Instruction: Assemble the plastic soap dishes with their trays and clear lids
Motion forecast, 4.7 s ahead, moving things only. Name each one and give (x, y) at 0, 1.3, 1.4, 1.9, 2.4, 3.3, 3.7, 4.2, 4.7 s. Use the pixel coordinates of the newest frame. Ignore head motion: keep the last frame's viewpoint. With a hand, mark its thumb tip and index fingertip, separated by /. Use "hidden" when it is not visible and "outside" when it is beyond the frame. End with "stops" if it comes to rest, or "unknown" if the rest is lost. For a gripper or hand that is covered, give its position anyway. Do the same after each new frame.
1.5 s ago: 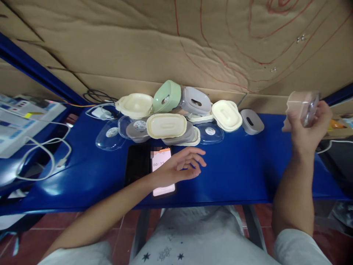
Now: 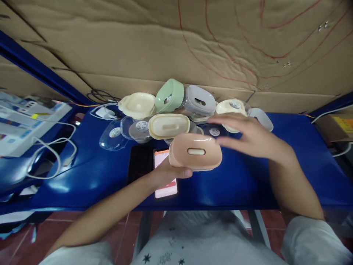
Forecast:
pink slotted soap dish: (196, 151) (231, 101) (232, 100) (233, 104) (233, 104) (233, 104) (233, 104) (236, 101) (236, 102)
cream soap tray: (196, 152) (194, 150) (194, 149) (209, 143) (206, 133) (211, 132) (212, 133) stops
left hand: (191, 173)/(200, 150) (191, 151)/(197, 139) (190, 148)/(196, 138) (195, 156)/(201, 137) (194, 152)/(195, 146) (181, 143)/(185, 139) (190, 156)/(196, 154) (193, 159)/(198, 157) (200, 142)/(209, 140)
right hand: (214, 142)/(202, 122) (223, 115)/(218, 104) (223, 118)/(216, 107) (214, 162)/(207, 154) (218, 146)/(212, 140) (221, 147)/(217, 139) (226, 138)/(229, 124) (239, 129)/(246, 111) (239, 128)/(246, 110)

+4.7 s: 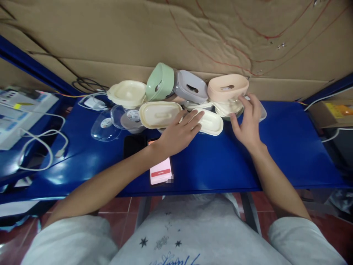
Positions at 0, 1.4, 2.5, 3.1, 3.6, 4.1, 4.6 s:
pink slotted soap dish: (228, 88) (207, 152) (198, 147) (201, 151) (201, 145) stops
cream soap tray: (206, 122) hidden (198, 148) (201, 152) hidden hidden hidden
clear lid with sticker: (207, 121) (207, 121) (207, 121) (214, 129) (202, 141) stops
left hand: (193, 130)/(202, 129) (199, 168)/(198, 165) (190, 158)/(190, 156) (193, 161)/(196, 159) (192, 153)/(197, 147) (191, 154)/(195, 152) (192, 155)/(193, 153)
right hand: (231, 115)/(238, 97) (205, 172)/(202, 171) (213, 143)/(207, 128) (217, 142)/(215, 126) (207, 158)/(203, 141) (210, 159)/(200, 146) (210, 160)/(200, 149)

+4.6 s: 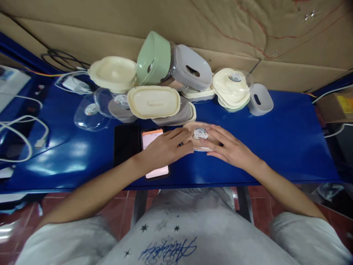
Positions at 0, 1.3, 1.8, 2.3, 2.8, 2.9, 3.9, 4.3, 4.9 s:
pink slotted soap dish: (200, 138) (284, 96) (281, 100) stops
clear lid with sticker: (201, 135) (288, 95) (285, 96) stops
cream soap tray: (154, 102) (155, 101) (154, 100) (158, 102) (202, 147) (203, 148) (201, 144) (204, 144) (198, 139)
grey slotted soap dish: (260, 99) (260, 99) (260, 99) (260, 99) (260, 99) (260, 99) (239, 135) (205, 141) (198, 138)
left hand: (191, 149)/(192, 147) (163, 114)/(165, 110) (170, 120)/(171, 119) (146, 104)/(140, 83) (190, 148)/(194, 151) (190, 152)/(195, 153) (190, 154)/(204, 139) (190, 151)/(196, 145) (185, 150)/(186, 145)
right hand: (209, 154)/(199, 143) (257, 97)/(258, 80) (195, 84)/(190, 75) (203, 84)/(196, 75) (237, 107)/(237, 92) (236, 112)/(235, 98) (244, 145)/(241, 139) (220, 154)/(208, 152) (208, 153)/(200, 148)

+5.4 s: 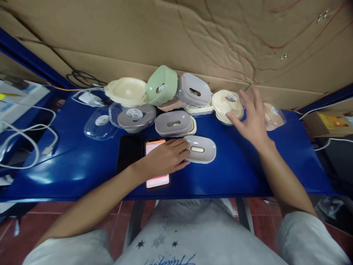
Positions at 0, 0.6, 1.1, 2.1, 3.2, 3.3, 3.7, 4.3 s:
clear lid with sticker: (231, 99) (209, 138) (200, 148) (257, 136) (259, 127) stops
grey slotted soap dish: (198, 149) (199, 148) (199, 149) (254, 138) (257, 130) stops
grey slotted soap dish: (173, 123) (173, 123) (173, 123) (174, 122) (195, 132) (195, 135) (201, 144) (201, 145)
cream soap tray: (227, 105) (227, 105) (227, 105) (227, 105) (224, 143) (212, 146) (203, 154) (201, 147)
left hand: (188, 161)/(188, 155) (189, 163)/(204, 149) (189, 160)/(199, 148) (177, 137)/(180, 128) (185, 149)/(194, 143) (187, 150)/(195, 145) (194, 156)/(199, 153) (190, 155)/(196, 154)
right hand: (227, 115)/(239, 92) (214, 153)/(213, 136) (204, 168)/(199, 144) (254, 151)/(259, 133) (225, 156)/(221, 152) (220, 159)/(213, 156) (219, 165)/(213, 145) (212, 159)/(203, 151)

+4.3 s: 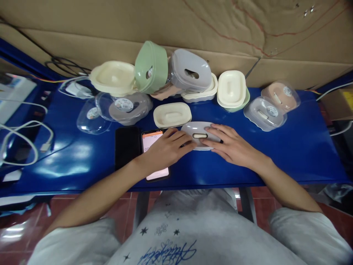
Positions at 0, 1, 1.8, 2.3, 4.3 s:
clear lid with sticker: (185, 78) (186, 73) (196, 10) (212, 127) (206, 132)
left hand: (189, 146)/(195, 145) (165, 118)/(169, 104) (164, 113)/(156, 82) (168, 117)/(165, 91) (185, 156)/(193, 143)
right hand: (213, 149)/(202, 141) (178, 91)/(175, 52) (203, 42)/outside (224, 145)/(235, 120) (212, 149)/(209, 129)

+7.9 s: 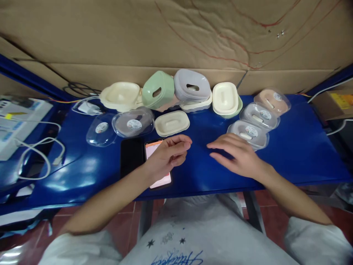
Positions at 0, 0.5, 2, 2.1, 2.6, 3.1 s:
left hand: (194, 145)/(190, 146) (198, 153)/(197, 156) (173, 131)/(176, 130) (165, 127)/(173, 121) (143, 128)/(143, 115) (164, 134)/(166, 126)
right hand: (213, 155)/(208, 148) (196, 159)/(199, 159) (210, 145)/(204, 147) (213, 145)/(202, 144) (205, 146)/(198, 147) (197, 102)/(194, 90)

